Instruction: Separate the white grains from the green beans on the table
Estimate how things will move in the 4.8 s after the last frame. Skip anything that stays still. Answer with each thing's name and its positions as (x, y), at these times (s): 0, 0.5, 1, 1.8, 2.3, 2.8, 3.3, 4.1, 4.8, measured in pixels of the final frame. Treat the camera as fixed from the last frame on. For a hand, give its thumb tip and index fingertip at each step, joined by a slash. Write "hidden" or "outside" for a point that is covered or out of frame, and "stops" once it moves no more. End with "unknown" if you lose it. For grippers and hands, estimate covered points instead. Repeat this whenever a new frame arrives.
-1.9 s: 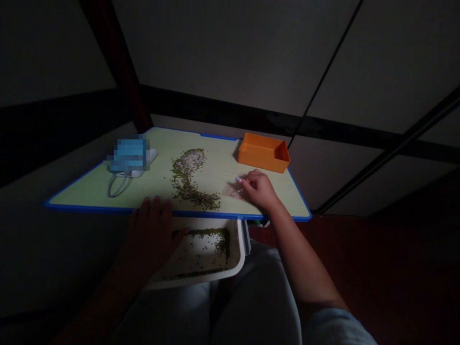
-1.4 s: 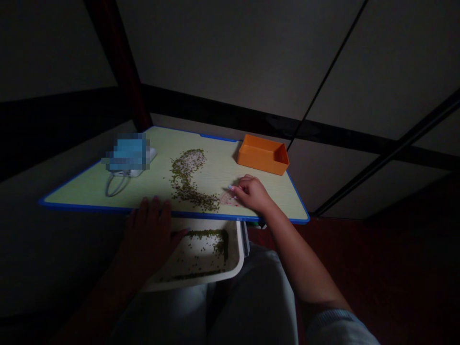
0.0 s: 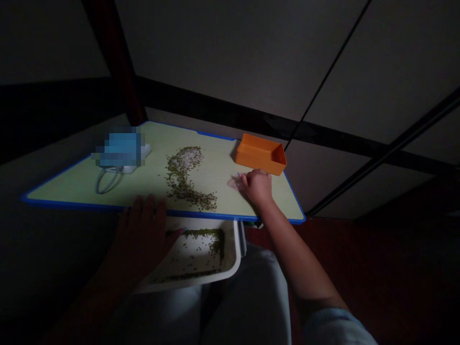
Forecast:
clear pink plastic scraper: (235, 183) (236, 182) (208, 204) (207, 203) (214, 199) (243, 195) (246, 193) (244, 198) (242, 196)
right hand: (240, 175)/(244, 183) (242, 171)/(249, 185) (205, 197)/(221, 205) (209, 194)/(222, 203) (216, 191)/(226, 200) (246, 187)/(251, 197) (253, 185)/(257, 196) (248, 188)/(257, 199) (248, 188)/(254, 199)

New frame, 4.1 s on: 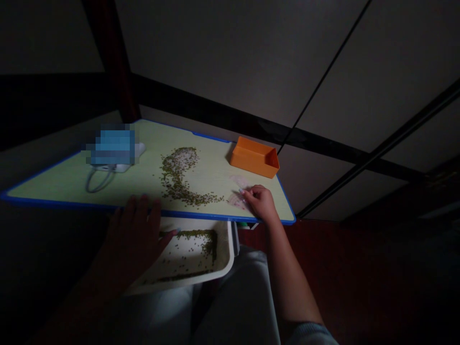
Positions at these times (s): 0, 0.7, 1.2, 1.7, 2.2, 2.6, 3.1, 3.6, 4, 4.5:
clear pink plastic scraper: (238, 199) (237, 198) (241, 194) (242, 194) (238, 197) (237, 202) (235, 207) (234, 202) (228, 201) (235, 195)
right hand: (243, 190)/(251, 201) (242, 190)/(248, 200) (247, 186)/(251, 198) (249, 186)/(253, 199) (244, 188)/(251, 200) (240, 192)/(250, 203) (235, 197)/(246, 206) (238, 192)/(249, 204) (233, 192)/(241, 202) (242, 186)/(246, 198)

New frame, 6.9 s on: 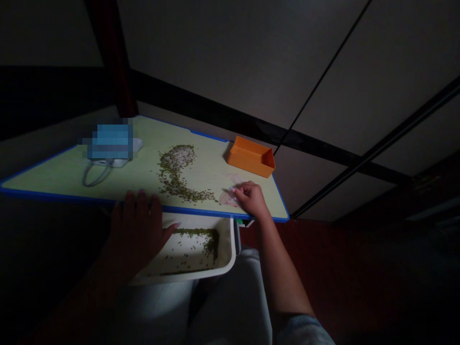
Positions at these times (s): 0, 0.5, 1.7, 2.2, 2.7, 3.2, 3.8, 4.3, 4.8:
clear pink plastic scraper: (228, 198) (226, 203) (223, 200) (225, 200) (232, 194) (224, 186) (226, 195) (225, 199) (223, 203)
right hand: (232, 190)/(241, 199) (226, 194)/(238, 202) (225, 190)/(236, 201) (227, 191)/(237, 201) (237, 186)/(242, 198) (230, 178)/(234, 186) (229, 187)/(236, 196) (227, 190)/(236, 199) (223, 193)/(234, 202)

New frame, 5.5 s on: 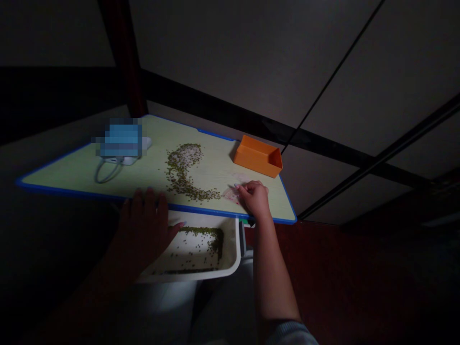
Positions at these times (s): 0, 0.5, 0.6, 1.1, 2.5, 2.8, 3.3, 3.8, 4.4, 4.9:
clear pink plastic scraper: (232, 195) (234, 194) (235, 194) (231, 194) (238, 190) (232, 193) (229, 195) (226, 195) (223, 193) (222, 194)
right hand: (237, 186)/(243, 197) (240, 185)/(245, 197) (240, 184)/(245, 196) (238, 184)/(242, 196) (245, 182)/(246, 192) (238, 185)/(243, 195) (233, 187)/(240, 197) (230, 186)/(236, 196) stops

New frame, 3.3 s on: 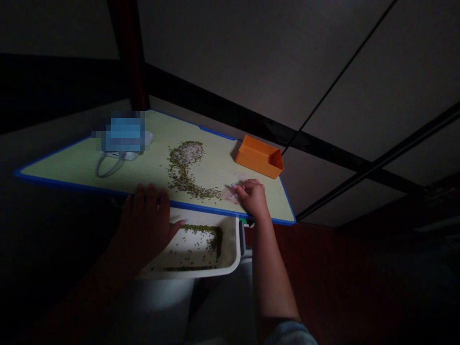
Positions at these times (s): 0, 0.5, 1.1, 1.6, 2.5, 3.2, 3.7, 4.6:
clear pink plastic scraper: (229, 195) (227, 194) (224, 192) (223, 193) (221, 192) (218, 193) stops
right hand: (234, 186)/(241, 196) (230, 185)/(237, 195) (230, 184)/(236, 193) (227, 184)/(235, 194) (225, 184)/(232, 193) (220, 185)/(229, 193) (221, 186)/(232, 194) (218, 187)/(228, 196)

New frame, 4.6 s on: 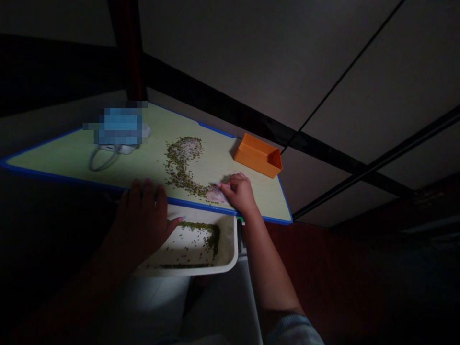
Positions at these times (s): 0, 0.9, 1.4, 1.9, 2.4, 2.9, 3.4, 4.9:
clear pink plastic scraper: (215, 195) (209, 198) (215, 194) (234, 179) (236, 179) (225, 185) (234, 175) (221, 188)
left hand: (178, 215)/(163, 187) (178, 215)/(167, 186) (176, 215)/(164, 188) (173, 215)/(157, 189) (167, 220)/(153, 190) (170, 222)/(162, 186) (169, 224)/(162, 190) (171, 219)/(154, 189)
right hand: (217, 184)/(227, 194) (212, 187)/(222, 196) (219, 182)/(229, 195) (246, 170)/(244, 188) (248, 173)/(243, 188) (232, 180)/(235, 185) (240, 170)/(244, 176) (221, 178)/(227, 185)

